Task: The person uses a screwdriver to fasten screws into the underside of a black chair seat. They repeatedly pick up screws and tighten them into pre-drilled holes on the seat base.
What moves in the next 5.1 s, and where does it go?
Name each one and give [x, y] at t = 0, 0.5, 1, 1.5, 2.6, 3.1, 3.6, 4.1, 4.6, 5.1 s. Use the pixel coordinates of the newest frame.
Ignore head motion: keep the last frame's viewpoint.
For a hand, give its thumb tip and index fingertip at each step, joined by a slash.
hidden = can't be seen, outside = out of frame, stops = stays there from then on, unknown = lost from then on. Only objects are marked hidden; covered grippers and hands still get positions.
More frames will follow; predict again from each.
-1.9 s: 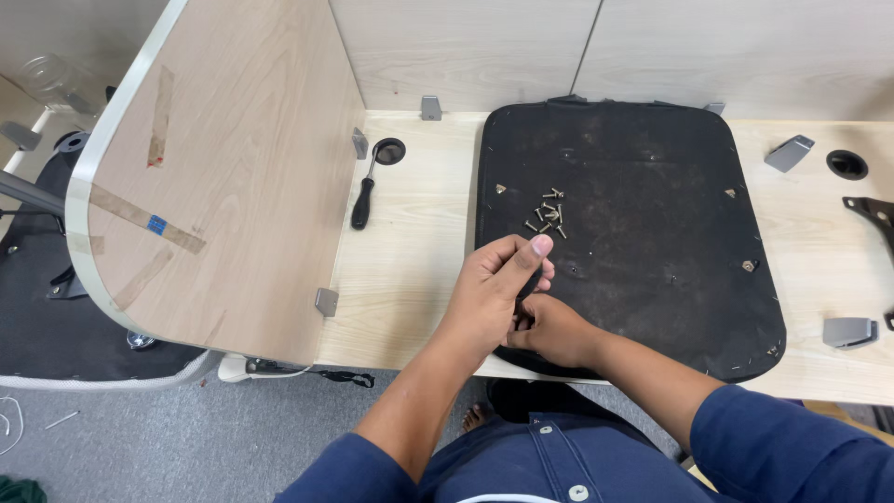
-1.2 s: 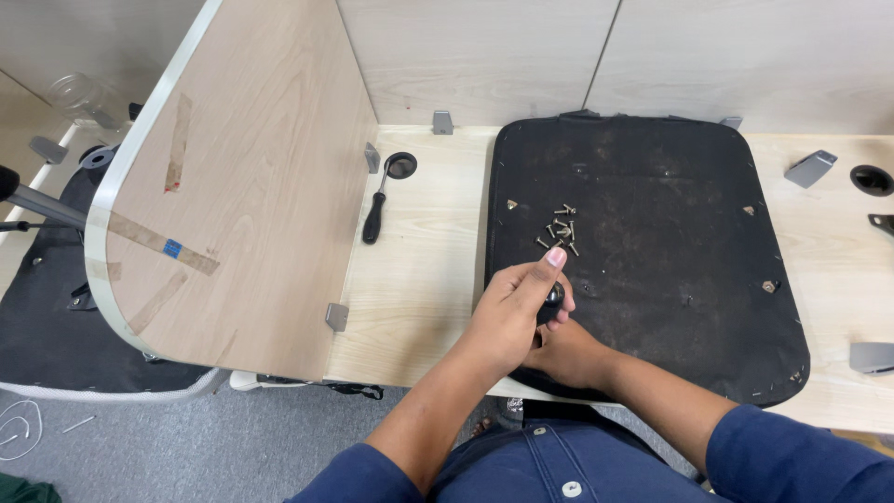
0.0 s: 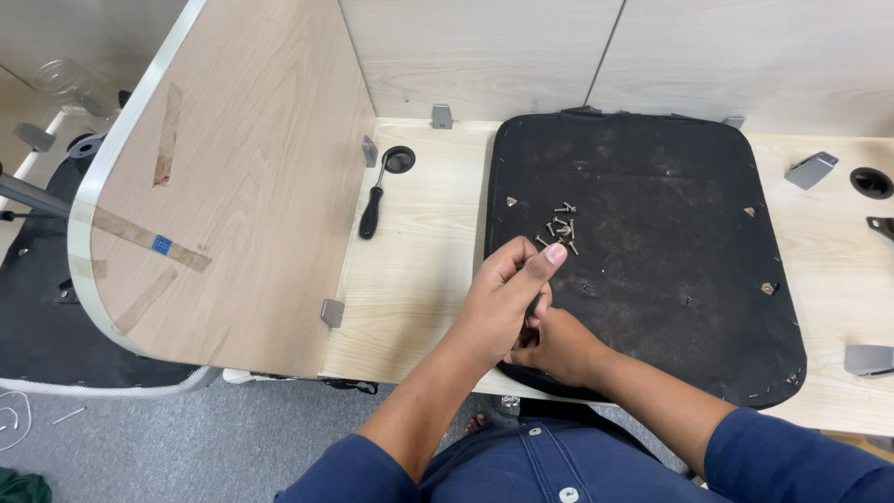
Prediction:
black-handled screwdriver: [532, 303] [548, 317] [538, 299] [528, 296] [536, 306] [538, 308] [542, 299] [531, 297] [522, 298] [542, 312]
left hand: [556, 249]/[539, 285] [579, 262]/[562, 293] [551, 245]/[551, 303] [529, 232]/[543, 296] [558, 256]/[553, 296] [568, 257]/[549, 287] [549, 245]/[555, 301] [535, 243]/[540, 286] [528, 244]/[541, 296] [568, 262]/[558, 300]

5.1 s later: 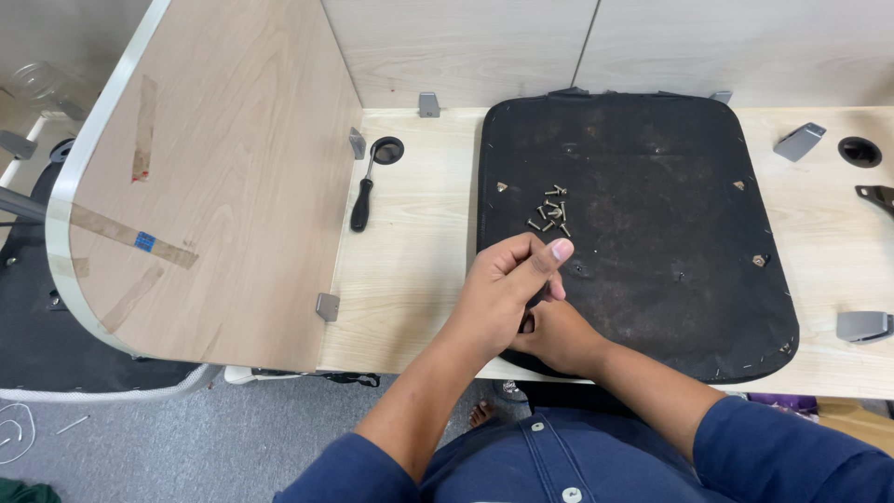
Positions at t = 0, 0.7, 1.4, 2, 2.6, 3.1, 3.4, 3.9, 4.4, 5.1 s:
black-handled screwdriver: [536, 293] [528, 274] [547, 304] [506, 311] [499, 324] [499, 322] [503, 318] [510, 289] [507, 290] [533, 311]
left hand: [560, 243]/[552, 282] [577, 268]/[536, 287] [581, 254]/[573, 302] [536, 268]/[526, 303] [531, 285]/[521, 312] [530, 277]/[518, 320] [535, 271]/[524, 313] [556, 275]/[515, 286] [514, 229]/[527, 292] [565, 270]/[554, 304]
right hand: [503, 339]/[510, 333] [501, 347]/[494, 325] [488, 331]/[485, 329] [497, 347]/[513, 349] [495, 340]/[500, 324] [498, 341]/[502, 324] [499, 347]/[516, 345] [484, 345]/[490, 322] [486, 353]/[500, 349] [494, 341]/[493, 326]

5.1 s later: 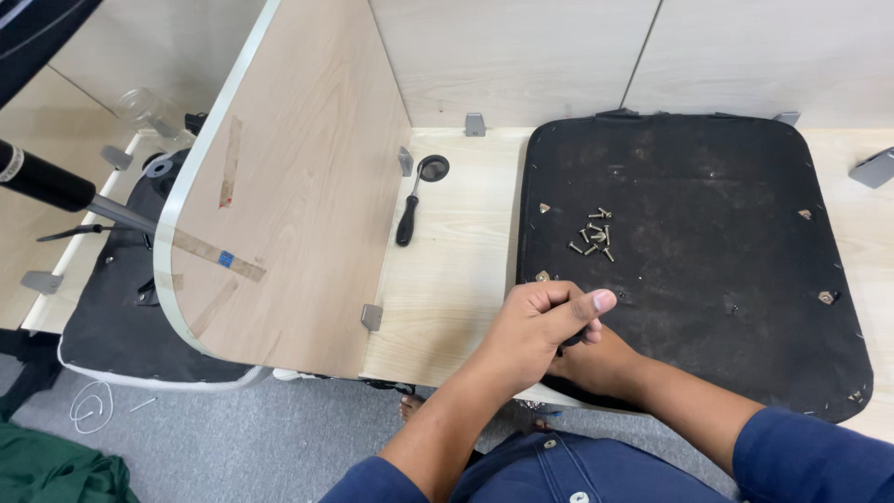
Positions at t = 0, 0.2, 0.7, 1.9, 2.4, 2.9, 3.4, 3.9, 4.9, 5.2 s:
black-handled screwdriver: [571, 337] [566, 330] [568, 327] [549, 315] [531, 304] [556, 322] [568, 324] [555, 322] [533, 307] [546, 295]
left hand: [604, 297]/[593, 331] [590, 280]/[583, 337] [591, 275]/[586, 321] [552, 265]/[549, 291] [525, 250]/[548, 302] [566, 274]/[562, 312] [581, 274]/[575, 327] [576, 288]/[576, 301] [484, 284]/[521, 308] [533, 360]/[535, 332]
right hand: [536, 363]/[535, 347] [537, 365]/[542, 357] [542, 359]/[538, 350] [540, 352]/[541, 354] [537, 351]/[538, 359] [538, 353]/[537, 352] [548, 348]/[541, 344] [554, 301]/[535, 296] [515, 315]/[517, 295] [526, 289]/[548, 287]

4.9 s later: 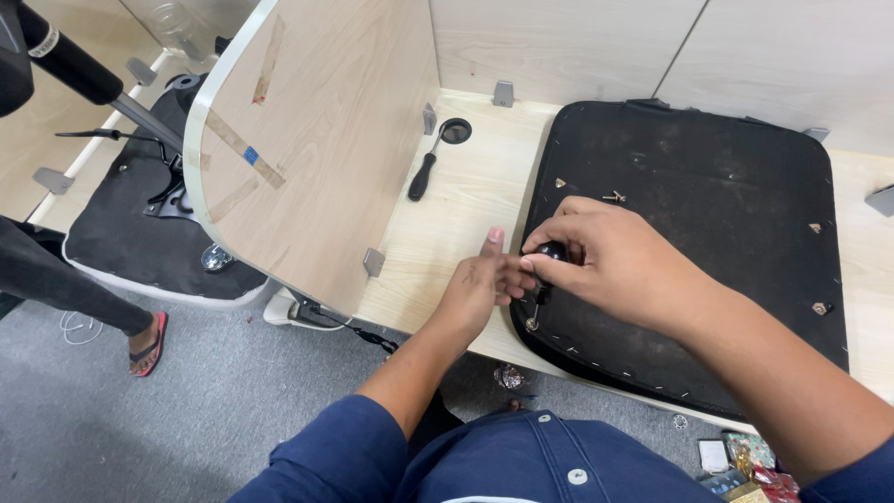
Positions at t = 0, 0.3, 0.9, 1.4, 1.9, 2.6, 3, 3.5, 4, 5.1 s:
black-handled screwdriver: [549, 260] [562, 254] [532, 280] [537, 275] [542, 287] [565, 263] [537, 283] [538, 272] [545, 283] [563, 271]
left hand: [496, 241]/[527, 274] [528, 328]/[534, 302] [533, 320]/[535, 297] [530, 318]/[536, 287] [539, 327]/[535, 326] [534, 339]/[530, 329] [533, 330]/[526, 313] [533, 335]/[528, 321] [527, 222]/[530, 230] [592, 233]/[567, 241]
right hand: [531, 264]/[534, 248] [543, 245]/[564, 247] [523, 265]/[494, 272] [504, 275]/[518, 281] [526, 264]/[519, 295] [528, 251]/[543, 274] [522, 256]/[499, 274] [505, 276]/[511, 280] [540, 249]/[522, 277] [544, 324]/[557, 311]

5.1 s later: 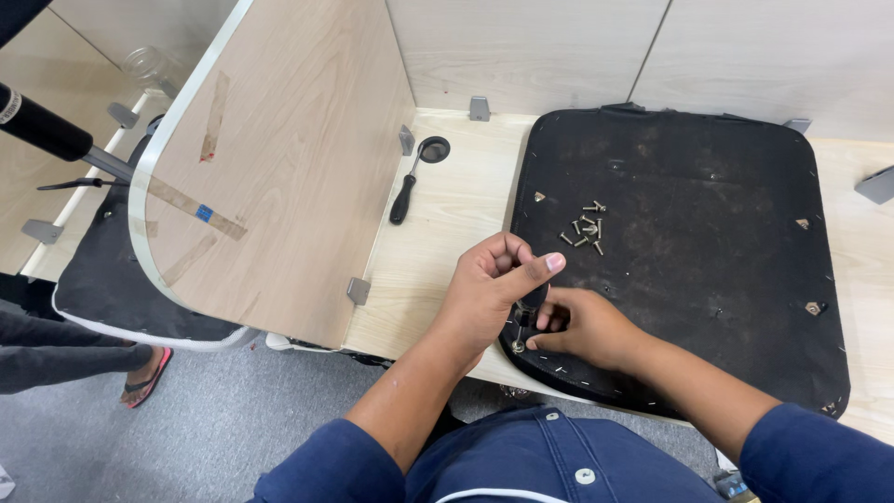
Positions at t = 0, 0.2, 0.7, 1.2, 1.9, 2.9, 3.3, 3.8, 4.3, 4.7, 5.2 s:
left hand: [557, 255]/[535, 264] [549, 253]/[547, 275] [534, 264]/[537, 303] [581, 278]/[554, 302] [548, 260]/[537, 305] [577, 270]/[539, 295] [584, 278]/[542, 296] [539, 257]/[531, 309] [568, 272]/[552, 290] [532, 254]/[540, 294] [564, 275]/[544, 323]
right hand: [529, 343]/[543, 328] [529, 336]/[533, 338] [521, 349]/[525, 343] [521, 341]/[519, 328] [519, 350]/[529, 349] [519, 334]/[515, 314] [517, 340]/[515, 323] [511, 346]/[514, 343] [519, 347]/[519, 334] stops

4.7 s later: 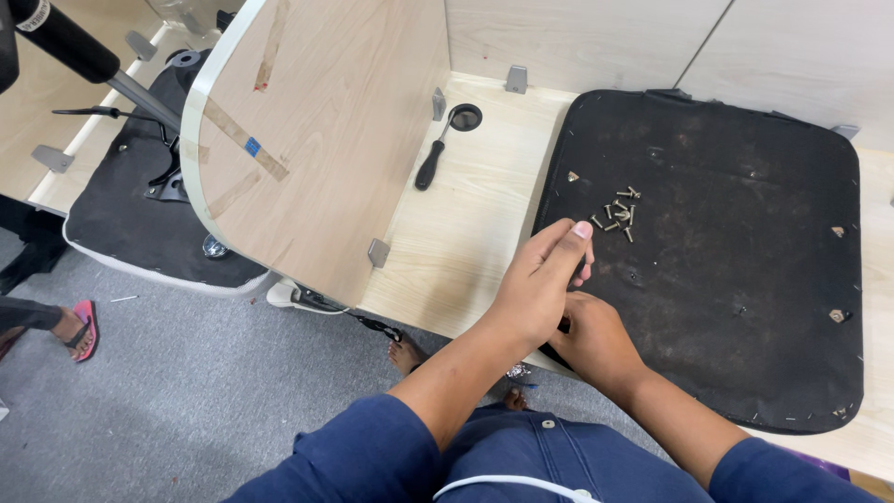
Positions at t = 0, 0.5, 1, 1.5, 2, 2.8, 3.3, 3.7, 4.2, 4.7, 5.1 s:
black-handled screwdriver: [569, 258] [569, 255] [569, 252] [559, 263] [554, 276] [563, 279] [570, 282] [570, 281] [570, 280] [566, 281] [599, 277]
left hand: [583, 225]/[586, 268] [614, 250]/[587, 298] [598, 238]/[588, 260] [597, 246]/[585, 273] [569, 244]/[563, 274] [589, 244]/[585, 289] [591, 245]/[578, 286] [594, 243]/[586, 288] [580, 247]/[572, 291] [586, 248]/[572, 287] [643, 264]/[611, 303]
right hand: [541, 330]/[543, 317] [542, 326]/[547, 312] [542, 316]/[540, 310] [533, 315]/[529, 299] [527, 330]/[539, 327] [539, 323]/[535, 313] [537, 324]/[534, 310] [541, 320]/[540, 311] [539, 325]/[538, 315] [540, 325]/[543, 313] [545, 317]/[537, 306]

